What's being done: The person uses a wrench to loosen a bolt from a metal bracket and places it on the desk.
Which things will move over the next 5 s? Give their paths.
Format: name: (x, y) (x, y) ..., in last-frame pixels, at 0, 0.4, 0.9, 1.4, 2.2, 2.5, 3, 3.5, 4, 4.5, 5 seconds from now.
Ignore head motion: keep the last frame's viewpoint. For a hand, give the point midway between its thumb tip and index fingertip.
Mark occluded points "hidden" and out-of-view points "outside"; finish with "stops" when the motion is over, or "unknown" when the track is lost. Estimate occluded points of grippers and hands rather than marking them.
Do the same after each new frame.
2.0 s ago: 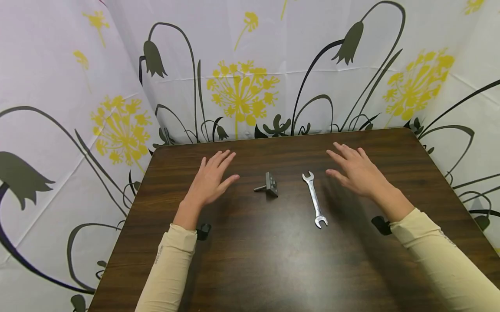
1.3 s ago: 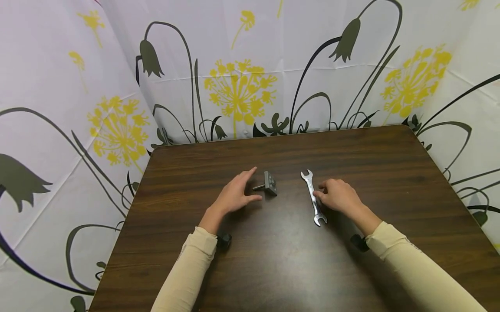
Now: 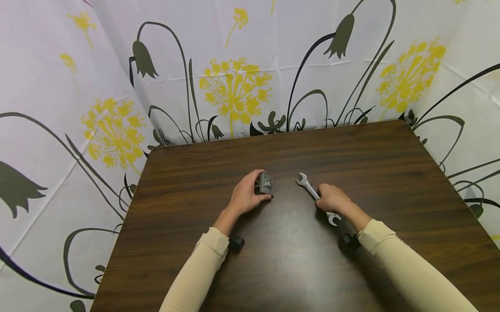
silver open-ended wrench: (318, 198) (312, 197) (286, 215) (276, 223) (302, 202) (304, 185) (296, 163) (302, 158) (293, 202) (250, 208) (240, 201)
square metal bracket with bolt: (266, 184) (265, 185) (266, 188) (268, 184) (269, 184) (271, 184) (277, 189) (275, 187) (271, 182) (268, 179) (270, 177)
left hand: (259, 183) (256, 185) (259, 188) (260, 184) (262, 186) (263, 185) (268, 190) (266, 189) (264, 183) (260, 180) (262, 178)
right hand: (308, 201) (298, 197) (272, 210) (262, 218) (286, 202) (289, 187) (285, 164) (290, 161) (277, 196) (241, 200) (237, 193)

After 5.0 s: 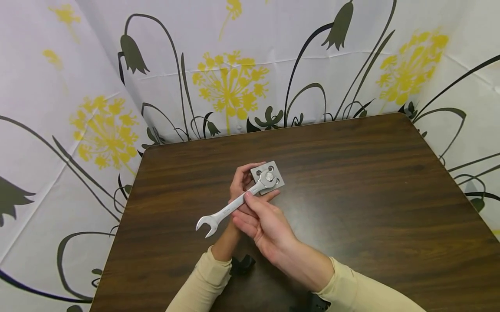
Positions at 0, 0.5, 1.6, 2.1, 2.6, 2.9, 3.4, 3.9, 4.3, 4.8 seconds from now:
silver open-ended wrench: (237, 203) (236, 191) (290, 213) (304, 193) (302, 169) (297, 162) (307, 174) (279, 203) (257, 204) (246, 205)
square metal bracket with bolt: (267, 178) (273, 179) (270, 178) (269, 179) (273, 184) (277, 187) (271, 182) (272, 180) (275, 181) (276, 182)
left hand: (259, 178) (262, 179) (261, 179) (261, 180) (263, 185) (267, 187) (262, 183) stops
right hand: (233, 195) (235, 186) (273, 211) (288, 193) (288, 172) (286, 162) (290, 178) (266, 188) (251, 196) (238, 200)

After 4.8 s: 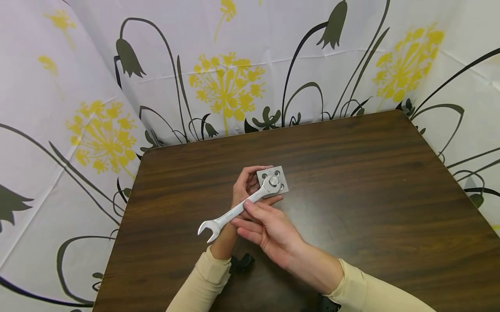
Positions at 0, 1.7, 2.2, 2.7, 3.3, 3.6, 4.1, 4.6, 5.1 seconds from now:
silver open-ended wrench: (242, 206) (241, 184) (252, 209) (278, 222) (306, 198) (307, 178) (296, 158) (303, 157) (298, 187)
right hand: (234, 201) (233, 184) (238, 211) (261, 221) (292, 198) (295, 179) (285, 157) (294, 155) (283, 184)

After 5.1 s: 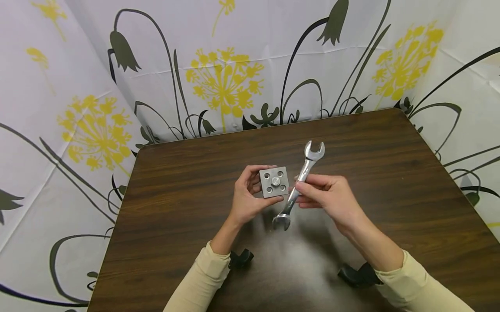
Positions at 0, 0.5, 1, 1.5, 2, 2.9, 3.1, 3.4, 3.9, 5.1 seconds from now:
silver open-ended wrench: (298, 185) (250, 208) (240, 188) (242, 193) (260, 218) (307, 208) (309, 195) (310, 175) (295, 157) (289, 199)
right hand: (283, 183) (245, 200) (235, 189) (237, 191) (250, 212) (290, 207) (295, 195) (299, 175) (286, 154) (273, 195)

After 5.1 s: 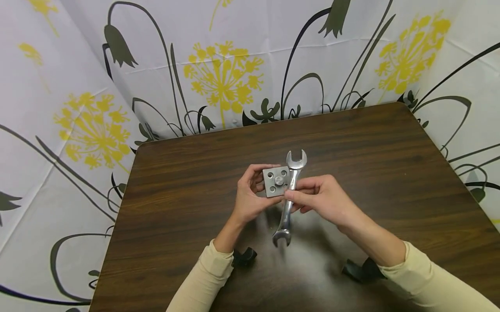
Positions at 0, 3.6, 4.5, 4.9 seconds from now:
silver open-ended wrench: (290, 198) (250, 184) (276, 222) (296, 219)
square metal bracket with bolt: (277, 181) (288, 184) (282, 182) (281, 182)
right hand: (274, 193) (243, 188) (261, 218) (281, 218)

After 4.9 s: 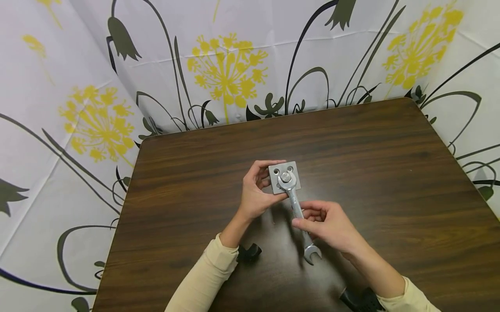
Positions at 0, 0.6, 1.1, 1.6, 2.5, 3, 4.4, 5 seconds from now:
silver open-ended wrench: (299, 215) (319, 191) (320, 166) (302, 147) (313, 191) (286, 214) (308, 207) (319, 171)
square metal bracket with bolt: (284, 178) (285, 180) (287, 182) (291, 186) (280, 174) (280, 173) (281, 176) (283, 178)
left hand: (274, 178) (276, 181) (277, 184) (280, 186) (271, 175) (269, 174) (272, 176) (274, 179)
right hand: (284, 214) (305, 192) (304, 166) (292, 149) (297, 192) (272, 208) (290, 204) (303, 170)

